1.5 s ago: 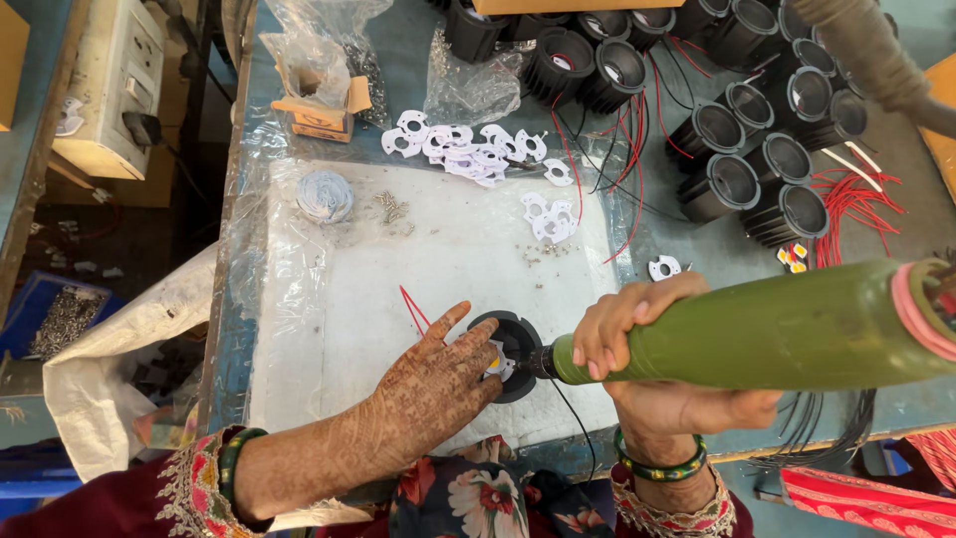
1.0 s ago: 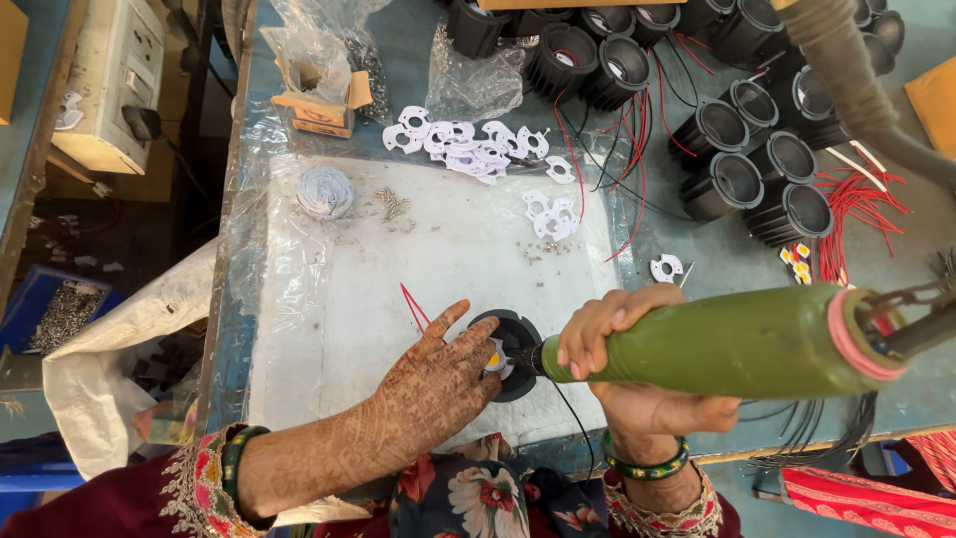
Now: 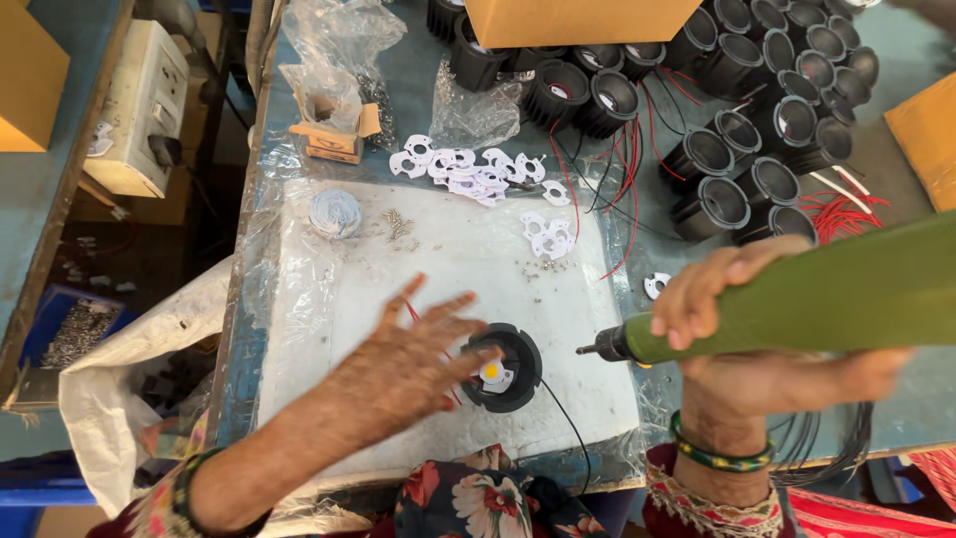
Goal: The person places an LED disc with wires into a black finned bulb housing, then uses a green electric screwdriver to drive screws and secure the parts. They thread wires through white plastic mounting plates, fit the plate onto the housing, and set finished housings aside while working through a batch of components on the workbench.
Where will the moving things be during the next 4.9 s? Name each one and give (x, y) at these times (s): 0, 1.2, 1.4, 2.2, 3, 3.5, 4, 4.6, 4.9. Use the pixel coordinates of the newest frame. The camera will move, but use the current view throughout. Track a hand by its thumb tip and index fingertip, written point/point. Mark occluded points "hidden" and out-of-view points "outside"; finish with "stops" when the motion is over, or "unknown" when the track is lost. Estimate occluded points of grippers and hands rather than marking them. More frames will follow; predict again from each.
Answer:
green electric screwdriver: (799, 299) (757, 304) (742, 303) (752, 329) (761, 342) (777, 374) (758, 365) stops
black finned bulb housing with wired LED: (500, 366) (500, 366) (500, 366) (485, 374) (499, 370) (502, 378) stops
left hand: (444, 408)/(497, 356) (398, 392)/(339, 293) (427, 402)/(394, 301) (466, 344)/(483, 329) (505, 453)/(468, 353) (496, 457)/(479, 381) (495, 466)/(486, 387) (525, 470)/(490, 371) (520, 459)/(479, 375)
right hand: (933, 371)/(736, 300) (790, 351)/(674, 292) (772, 352)/(662, 294) (790, 381)/(674, 316) (804, 405)/(681, 331) (838, 436)/(709, 355) (819, 426)/(698, 348) (810, 415)/(693, 337) (805, 419)/(691, 340)

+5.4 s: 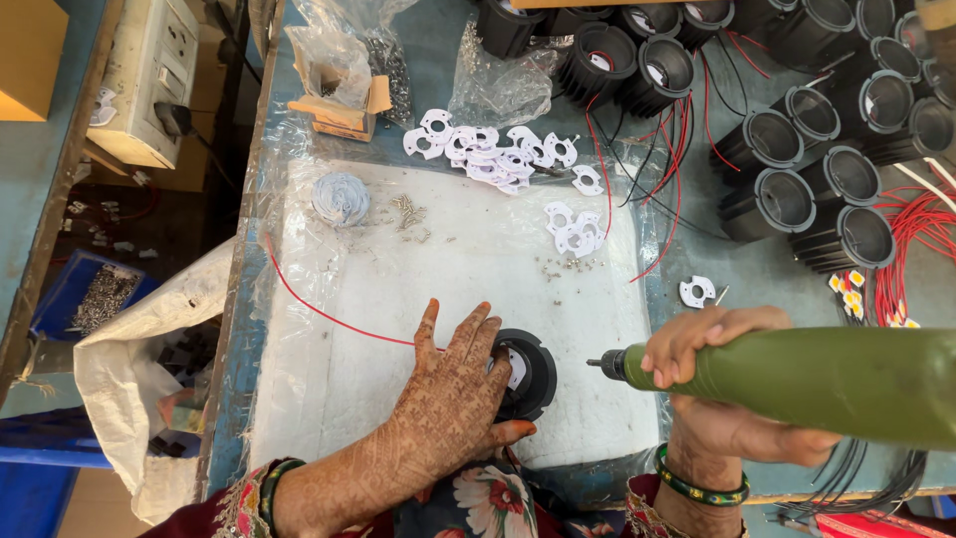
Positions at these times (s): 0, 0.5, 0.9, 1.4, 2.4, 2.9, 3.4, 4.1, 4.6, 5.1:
green electric screwdriver: (784, 378) (782, 377) (782, 376) (801, 408) (798, 411) (797, 412) (791, 408) (797, 413) (792, 407) (800, 421)
black finned bulb housing with wired LED: (515, 375) (515, 376) (513, 376) (517, 399) (518, 390) (518, 390) (519, 386) (517, 385) stops
left hand: (525, 441)/(498, 363) (521, 442)/(498, 359) (518, 443)/(495, 363) (511, 471)/(506, 385) (479, 488)/(502, 405) (477, 462)/(510, 401) (483, 426)/(508, 397) (475, 432)/(507, 395) (477, 425)/(506, 396) (471, 408)/(487, 384)
right hand: (843, 453)/(721, 340) (843, 452)/(722, 340) (847, 451)/(722, 341) (925, 505)/(770, 379) (930, 502)/(771, 382) (922, 504)/(766, 380) (906, 498)/(754, 377) (903, 514)/(758, 381) (904, 504)/(756, 379) (910, 527)/(766, 384)

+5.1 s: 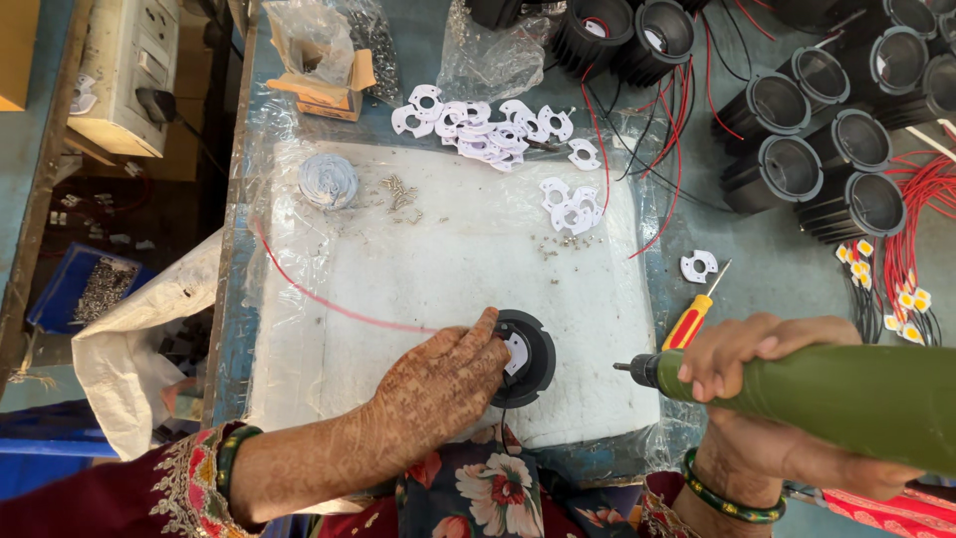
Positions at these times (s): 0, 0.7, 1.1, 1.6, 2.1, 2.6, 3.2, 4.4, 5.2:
green electric screwdriver: (807, 393) (810, 393) (800, 388) (801, 400) (787, 348) (775, 289) (761, 257) (777, 335) (776, 332)
left hand: (470, 387)/(485, 363) (466, 402)/(504, 367) (476, 405)/(502, 380) (479, 416)/(503, 382) (481, 416)/(505, 379) (475, 413)/(503, 380) (478, 415)/(505, 379) (490, 429)/(516, 371) (488, 427)/(515, 372)
right hand: (919, 498)/(771, 357) (910, 493)/(767, 357) (923, 483)/(767, 357) (926, 508)/(776, 375) (867, 422)/(736, 316) (801, 350)/(693, 261) (792, 313)/(679, 241) (843, 414)/(684, 317) (831, 409)/(677, 309)

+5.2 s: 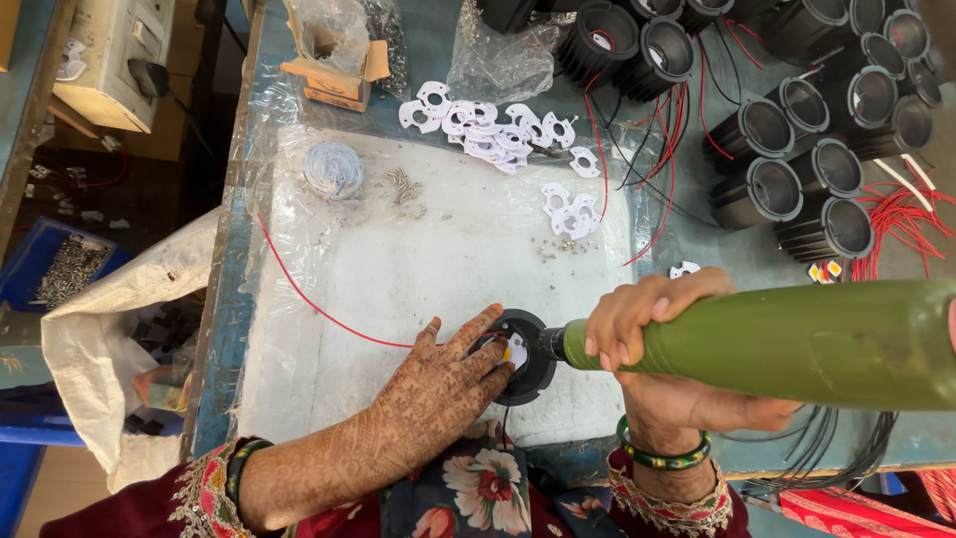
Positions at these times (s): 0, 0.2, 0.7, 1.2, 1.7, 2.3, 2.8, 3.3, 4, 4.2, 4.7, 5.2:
green electric screwdriver: (762, 342) (757, 341) (750, 338) (750, 322) (757, 327) (740, 320) (735, 355) (749, 304) (777, 395) (772, 412) (763, 426) (754, 402)
black finned bulb housing with wired LED: (511, 357) (510, 358) (513, 358) (518, 356) (517, 353) (518, 354) (520, 359) (518, 349) (528, 363) (522, 371) stops
left hand: (476, 425)/(505, 372) (472, 419)/(505, 371) (484, 435)/(507, 373) (492, 400)/(509, 368) (487, 398)/(509, 366) (486, 401)/(509, 367) (491, 409)/(506, 376) (493, 395)/(524, 356) (523, 410)/(534, 314) (506, 418)/(527, 323) (506, 422)/(538, 333) (510, 421)/(540, 333)
right hand: (809, 415)/(669, 317) (803, 417)/(666, 316) (786, 410)/(654, 313) (781, 389)/(648, 305) (796, 398)/(660, 306) (744, 398)/(658, 284) (754, 428)/(646, 307) (784, 394)/(662, 290) (824, 484)/(680, 364) (826, 499)/(678, 380) (813, 516)/(671, 391) (782, 453)/(640, 393)

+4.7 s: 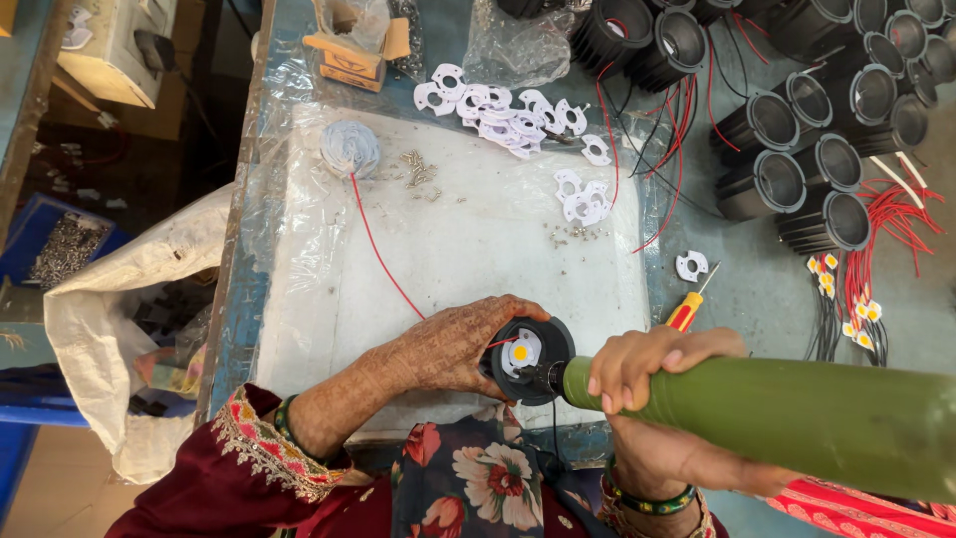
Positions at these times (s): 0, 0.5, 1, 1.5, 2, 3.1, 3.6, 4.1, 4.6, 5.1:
green electric screwdriver: (762, 409) (750, 386) (734, 409) (686, 389) outside outside stops
black finned bulb housing with wired LED: (530, 359) (529, 359) (528, 358) (530, 365) (540, 365) (555, 374) (632, 353) (632, 364) stops
left hand: (509, 406)/(542, 319) (513, 406)/(544, 320) (514, 400)/(542, 312) (496, 396)/(518, 312) (486, 394)/(514, 309) (490, 400)/(525, 311) (567, 373)/(585, 293) (482, 364)/(491, 305) (476, 342)/(494, 322) (500, 358)/(525, 353)
right hand: (810, 494)/(675, 376) (785, 433)/(648, 376) (689, 387)/(621, 378) (710, 443)/(575, 350) (900, 311)/(828, 186) (510, 399)/(508, 387) (557, 363)/(565, 344) (507, 355)/(522, 339) (595, 369)/(604, 357) (628, 419)/(631, 394)

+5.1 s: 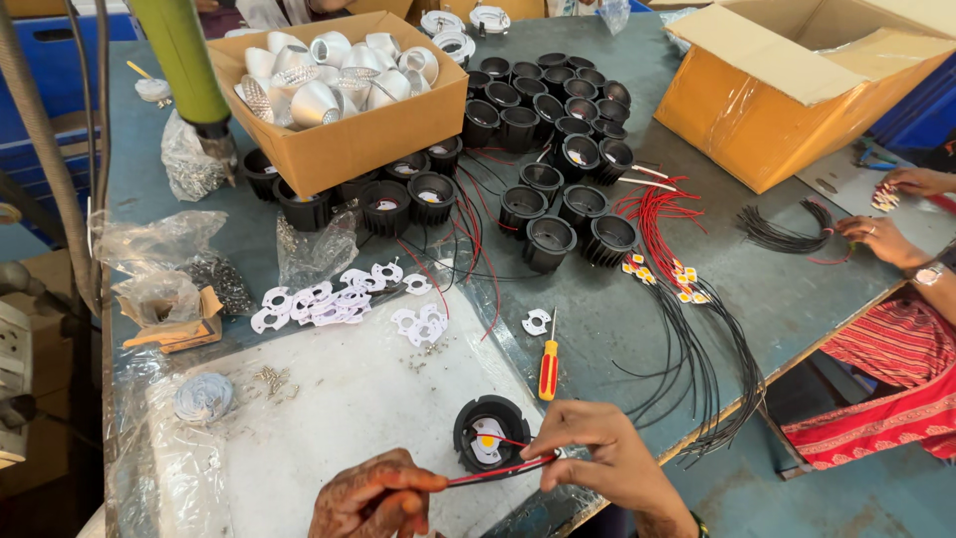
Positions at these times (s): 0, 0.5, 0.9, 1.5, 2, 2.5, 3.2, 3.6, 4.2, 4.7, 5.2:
black finned bulb housing with wired LED: (491, 436) (491, 436) (491, 436) (494, 436) (492, 436) (492, 437) (493, 436) (482, 441) (536, 452) (527, 459) (542, 460)
left hand: (414, 495)/(434, 476) (483, 460)/(494, 440) (476, 447)/(489, 432) (496, 510)/(482, 398) (491, 492)/(483, 397) (487, 492)/(483, 397) (484, 499)/(480, 398) (484, 489)/(477, 409) (504, 477)/(505, 435) (483, 480)/(481, 466) (478, 481)/(477, 472)
right hand: (545, 480)/(532, 456) (528, 444)/(514, 420) (547, 430)/(544, 416) (539, 436)/(540, 424) (520, 431)/(520, 420) (515, 422)/(519, 415) (520, 437)/(523, 426) (492, 442)/(497, 441) (573, 455)/(574, 447) (551, 466)/(548, 458) (594, 475)/(590, 447)

